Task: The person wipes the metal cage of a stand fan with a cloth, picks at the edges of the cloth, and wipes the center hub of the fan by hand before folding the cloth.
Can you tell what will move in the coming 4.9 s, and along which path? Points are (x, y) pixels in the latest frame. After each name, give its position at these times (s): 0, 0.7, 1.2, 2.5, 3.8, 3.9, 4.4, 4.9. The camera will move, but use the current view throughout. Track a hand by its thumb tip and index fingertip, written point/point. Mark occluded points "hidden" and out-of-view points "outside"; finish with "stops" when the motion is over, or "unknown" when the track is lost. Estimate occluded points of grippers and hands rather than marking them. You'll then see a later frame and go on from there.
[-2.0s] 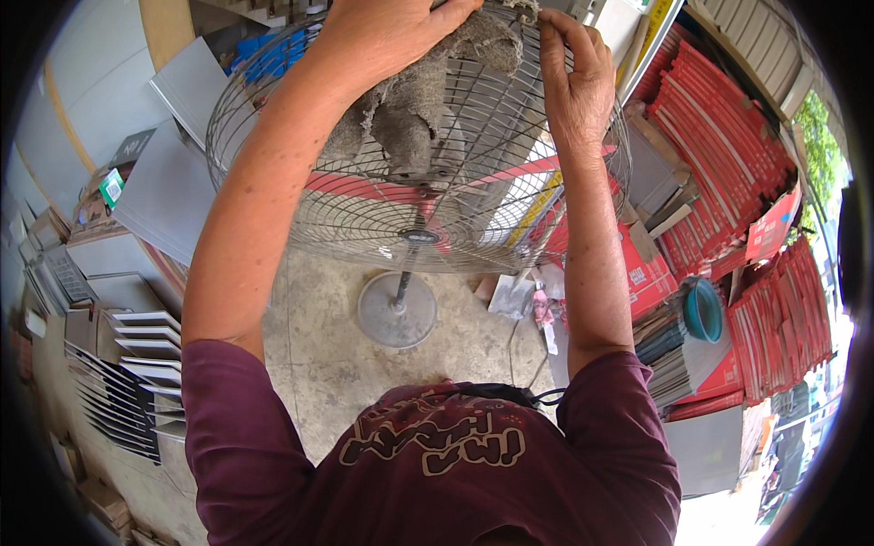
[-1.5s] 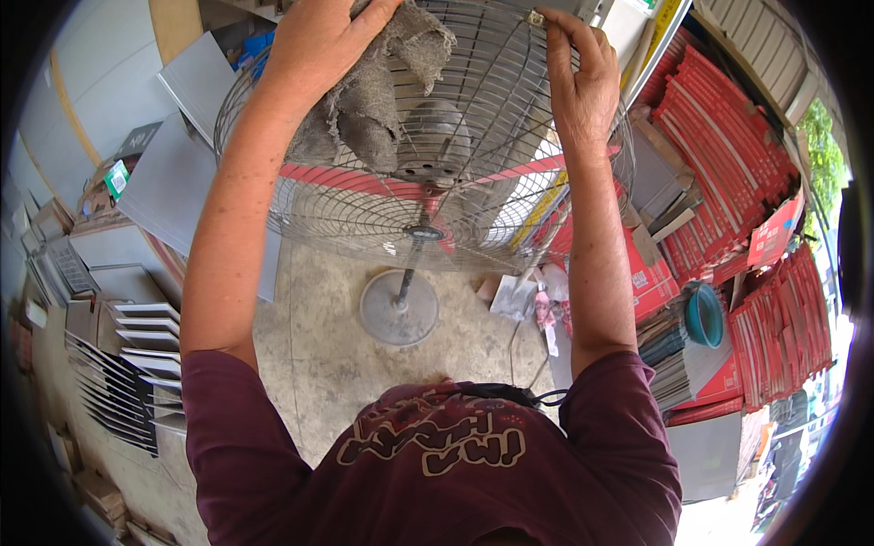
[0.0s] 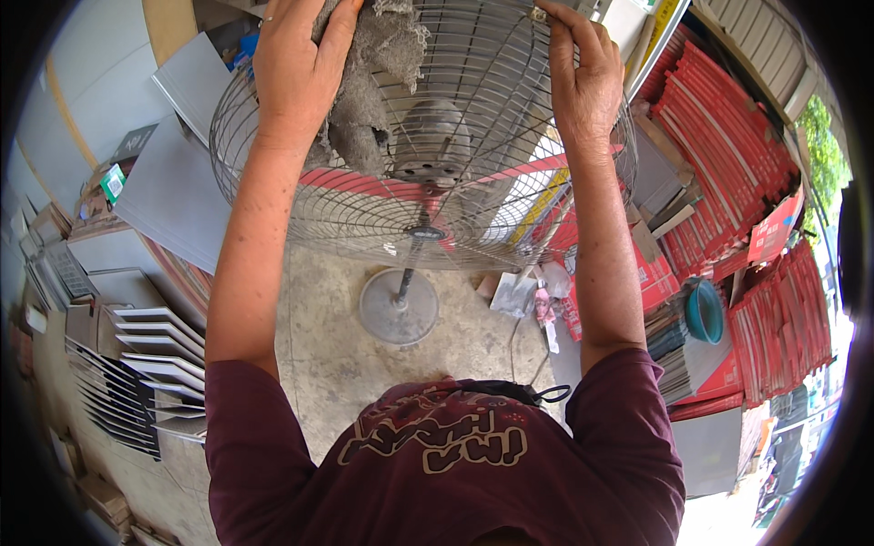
gray-brown frayed cloth: (366, 75) (463, 71) (430, 75) (399, 79) (368, 105) (366, 102) (327, 105) (296, 101)
left hand: (361, 5)/outside (475, 45)/(480, 18) (444, 51)/(452, 21) outside outside outside (276, 47)/(262, 13) (317, 86)/(273, 47)

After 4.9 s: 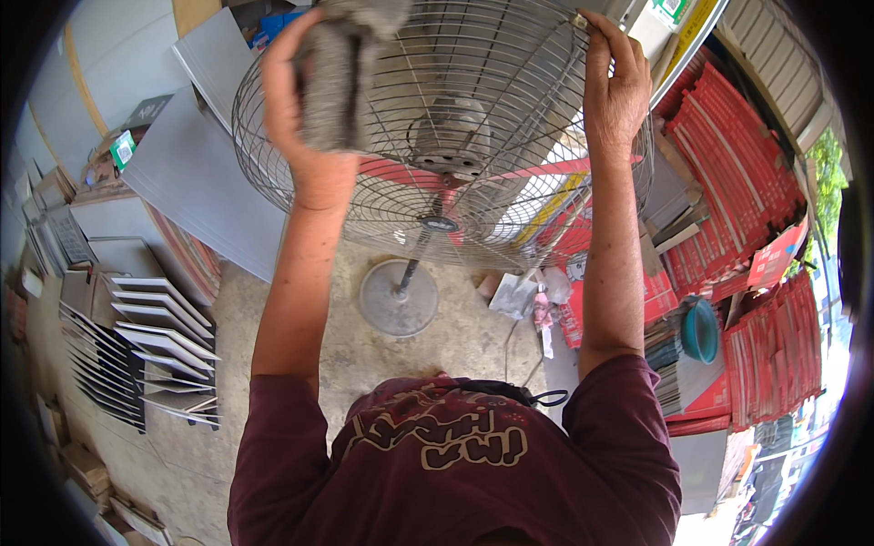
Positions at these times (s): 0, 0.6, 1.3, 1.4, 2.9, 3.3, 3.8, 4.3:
gray-brown frayed cloth: (339, 71) (441, 82) (332, 251) (334, 270) (327, 353) (315, 306) (472, 107) (355, 150)
left hand: (361, 60)/(323, 14) (425, 74)/(450, 47) (292, 237)/(304, 217) (296, 249)/(307, 232) (311, 342)/(312, 331) (288, 295)/(283, 278) (456, 75)/(481, 60) (350, 163)/(346, 141)

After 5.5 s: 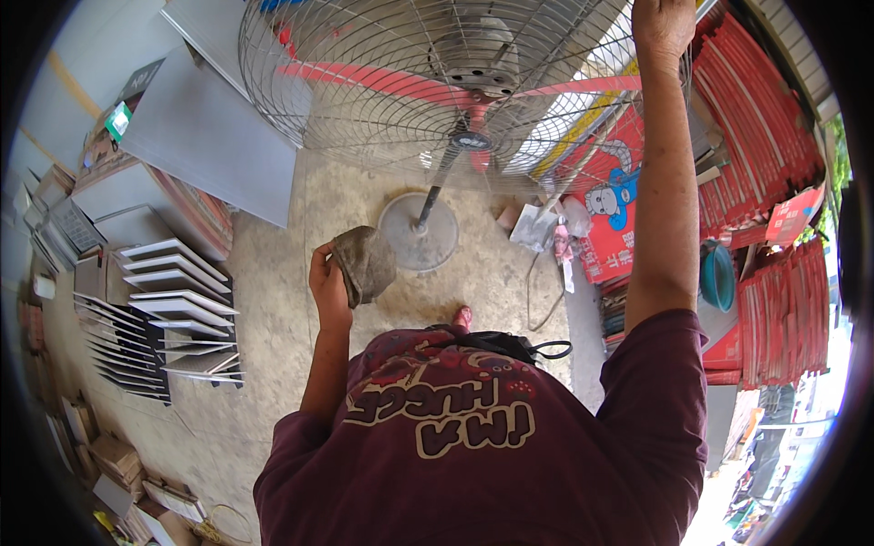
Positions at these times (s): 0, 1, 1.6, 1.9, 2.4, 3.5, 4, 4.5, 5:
gray-brown frayed cloth: (363, 262) (375, 227) (377, 246) (388, 253) (410, 269) (347, 279) (357, 277) (365, 281) (374, 292)
left hand: (337, 256)/(339, 244) (358, 239)/(354, 222) (377, 260)/(372, 247) (386, 271)/(382, 257) (379, 273)/(354, 248) (281, 265)/(282, 253) (293, 260)/(293, 248) (365, 261)/(362, 251) (375, 263)/(371, 252)
right hand: outside (424, 235)/(431, 217) (411, 273)/(414, 260) (419, 254)/(420, 244) (439, 255)/(435, 241) (448, 241)/(449, 235) (457, 237)/(451, 234) (411, 265)/(405, 237) (389, 271)/(387, 253)

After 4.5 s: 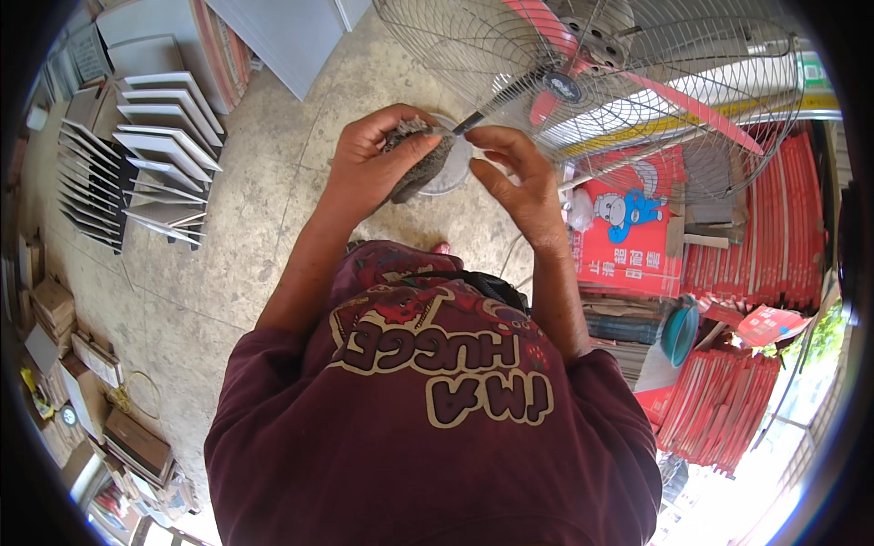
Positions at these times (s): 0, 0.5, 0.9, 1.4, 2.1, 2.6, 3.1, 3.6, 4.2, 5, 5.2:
gray-brown frayed cloth: (421, 161) (421, 179) (456, 155) (446, 177) (444, 175) (440, 172) (452, 155) (416, 136) (409, 131) (441, 170) (454, 179)
left hand: (432, 139)/(431, 128) (438, 147)/(437, 135) (434, 164)/(427, 155) (430, 144)/(434, 143) (447, 153)/(448, 143) (447, 158)/(447, 138) (414, 135)/(412, 136) (367, 98)/(382, 92) (363, 86)/(371, 79) (386, 140)/(386, 117) (448, 180)/(448, 138)
right hand: (473, 168)/(477, 137) (450, 162)/(453, 144) (507, 134)/(507, 124) (488, 162)/(485, 148) (470, 163)/(475, 141) (470, 163)/(470, 144) (516, 134)/(516, 112) (476, 160)/(475, 140) (430, 196)/(450, 168) (491, 168)/(503, 157) (481, 175)/(492, 164)

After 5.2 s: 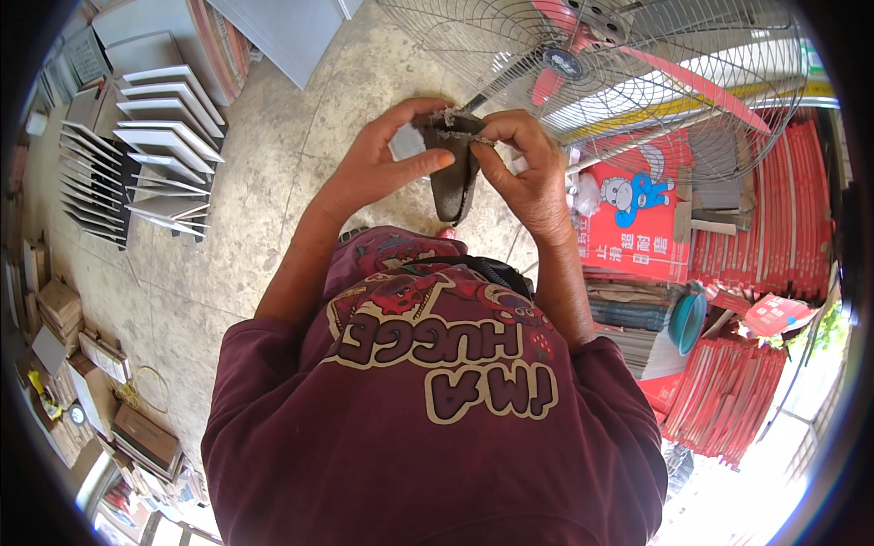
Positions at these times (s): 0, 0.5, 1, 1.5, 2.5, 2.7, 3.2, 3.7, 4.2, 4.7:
gray-brown frayed cloth: (452, 153) (434, 146) (433, 160) (437, 140) (453, 143) (447, 128) (458, 141) (426, 133) (421, 136) (418, 133)
left hand: (446, 154)/(445, 112) (444, 131)/(441, 120) (435, 128)/(443, 131) (446, 157)/(439, 141) (409, 137)/(402, 125) (408, 121)/(401, 102) (434, 148)/(418, 133) (410, 112)/(422, 96) (397, 113)/(413, 95) (402, 102)/(413, 85)
right hand: (480, 148)/(491, 136) (468, 146)/(479, 134) (470, 142)/(472, 127) (476, 139)/(475, 123) (530, 137)/(533, 119) (527, 121)/(531, 103) (519, 116)/(525, 96) (475, 141)/(478, 124) (459, 147)/(461, 131) (456, 150)/(457, 132)

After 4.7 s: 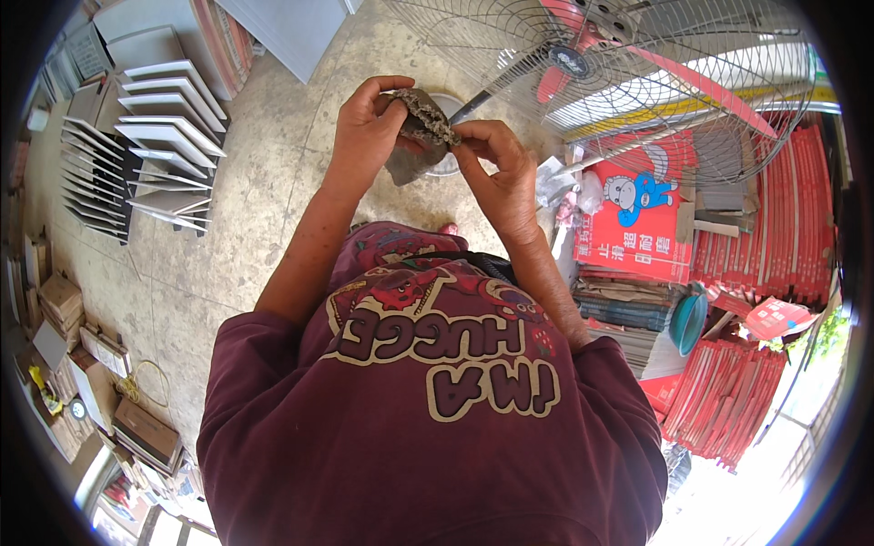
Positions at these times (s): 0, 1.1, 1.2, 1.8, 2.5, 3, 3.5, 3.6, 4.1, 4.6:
gray-brown frayed cloth: (421, 131) (425, 124) (425, 124) (443, 133) (431, 137) (453, 130) (463, 132) (458, 132) (454, 141) (501, 129)
left hand: (405, 100)/(416, 83) (401, 98)/(418, 84) (401, 99)/(416, 87) (424, 140)/(415, 123) (419, 129)/(415, 111) (428, 123)/(426, 97) (462, 152)/(455, 110) (458, 152)/(451, 111) (449, 161)/(448, 128) (460, 151)/(465, 87)
right hand: (459, 149)/(460, 131) (454, 144)/(463, 128) (456, 142)/(465, 127) (476, 133)/(484, 121) (467, 126)/(471, 103) (477, 143)/(492, 118) (467, 153)/(478, 129) (465, 155)/(475, 129) (460, 150)/(475, 117) (537, 107)/(554, 91)

